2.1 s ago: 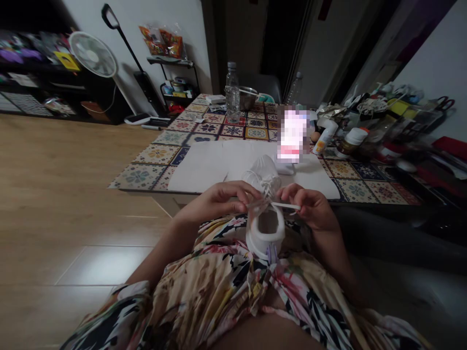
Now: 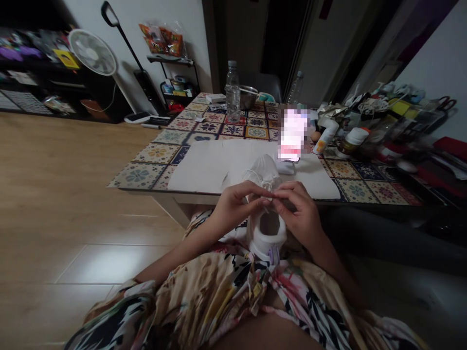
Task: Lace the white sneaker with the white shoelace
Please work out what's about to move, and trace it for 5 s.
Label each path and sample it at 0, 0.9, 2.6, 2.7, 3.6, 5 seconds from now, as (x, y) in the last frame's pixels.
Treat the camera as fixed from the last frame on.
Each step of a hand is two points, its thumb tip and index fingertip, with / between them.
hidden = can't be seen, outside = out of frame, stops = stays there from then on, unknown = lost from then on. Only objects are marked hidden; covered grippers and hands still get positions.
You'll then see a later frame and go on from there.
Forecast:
white shoelace: (270, 197) (270, 197) (272, 216) (273, 226) (270, 202) (271, 200)
left hand: (269, 202)/(270, 200) (267, 187)/(259, 194) (265, 216)/(268, 206) (265, 216)/(269, 207) (195, 200)/(195, 208) (271, 209)/(266, 213)
right hand: (275, 201)/(271, 200) (275, 215)/(269, 219) (312, 300)/(300, 307) unknown

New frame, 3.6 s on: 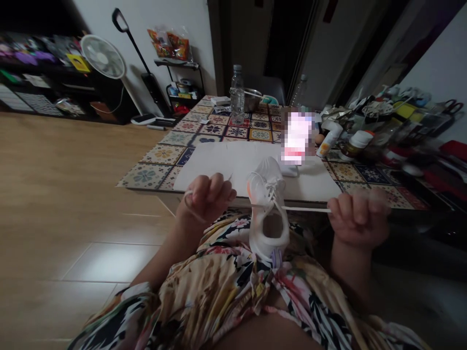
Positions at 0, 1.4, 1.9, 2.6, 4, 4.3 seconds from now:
left hand: (203, 201)/(202, 209) (275, 211)/(270, 214) (267, 195)/(257, 200) (249, 190)/(249, 201) (279, 209)/(276, 195) (281, 207)/(270, 203)
right hand: (378, 208)/(368, 218) (277, 217)/(275, 217) (301, 212)/(298, 216) (303, 201)/(304, 216) (276, 205)/(275, 206) (276, 207)/(276, 207)

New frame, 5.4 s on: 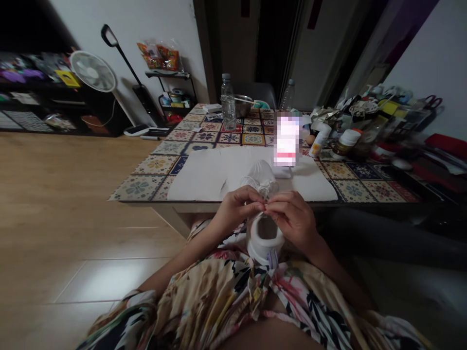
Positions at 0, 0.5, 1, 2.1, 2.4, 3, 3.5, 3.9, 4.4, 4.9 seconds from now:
white shoelace: (265, 205) (263, 201) (266, 211) (264, 223) (267, 207) (269, 216) (272, 211) (269, 214) (271, 210) (269, 209)
left hand: (270, 205)/(262, 208) (259, 193)/(256, 199) (265, 221)/(265, 211) (222, 245)/(221, 241) (193, 253)/(211, 242) (274, 233)/(277, 211) (280, 231)/(275, 235) (269, 220)/(266, 222) (274, 217)/(264, 218) (267, 210)/(259, 211)
right hand: (268, 212)/(263, 213) (267, 226)/(269, 232) (278, 233)/(282, 241) (280, 228)/(282, 234) (325, 246)/(317, 250) (278, 222)/(271, 222) (278, 217)/(280, 218) (271, 233)/(270, 235) (267, 223)/(271, 222) (266, 226)/(275, 217)

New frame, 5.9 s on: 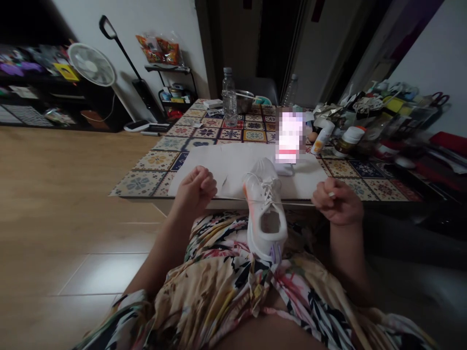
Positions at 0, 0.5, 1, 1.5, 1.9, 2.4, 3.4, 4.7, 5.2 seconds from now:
white shoelace: (268, 200) (267, 202) (270, 201) (271, 199) (272, 199) (271, 198) (266, 201) (266, 209) (262, 218)
left hand: (213, 167)/(204, 177) (249, 209)/(244, 214) (256, 197)/(257, 202) (274, 208)/(271, 190) (271, 204)/(266, 207) (270, 203)/(272, 202) (264, 188)/(255, 194) (262, 210)/(264, 209) (262, 212)/(265, 210)
right hand: (331, 190)/(337, 201) (285, 214)/(287, 217) (299, 202)/(295, 204) (272, 203)/(276, 203) (276, 197)/(276, 202) (272, 204)/(270, 203) (272, 225)/(274, 228) (272, 227)/(262, 239) (272, 210)/(261, 216)

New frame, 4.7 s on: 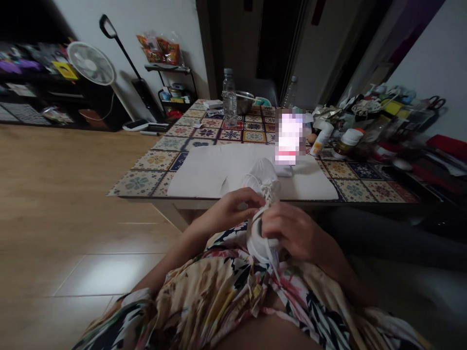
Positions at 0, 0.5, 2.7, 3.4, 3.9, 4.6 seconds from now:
white shoelace: (266, 210) (261, 219) (267, 210) (273, 206) (278, 199) (268, 196)
right hand: (271, 227)/(261, 240) (271, 211)/(260, 217) (270, 216)/(268, 215) (278, 214)/(271, 213) (309, 198)/(302, 204) (279, 199)/(284, 211)

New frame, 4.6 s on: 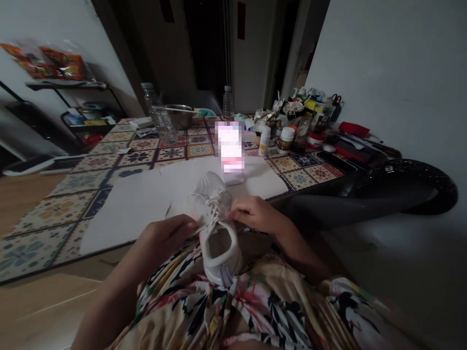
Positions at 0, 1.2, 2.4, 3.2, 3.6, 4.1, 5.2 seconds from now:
white shoelace: (215, 216) (214, 215) (215, 216) (213, 222) (212, 222) (215, 224) (225, 240)
right hand: (225, 216)/(237, 224) (217, 215)/(212, 215) (217, 219)/(217, 222) (217, 227)/(211, 232) (215, 248)/(222, 250) (218, 221)/(220, 220) (225, 235)/(223, 238)

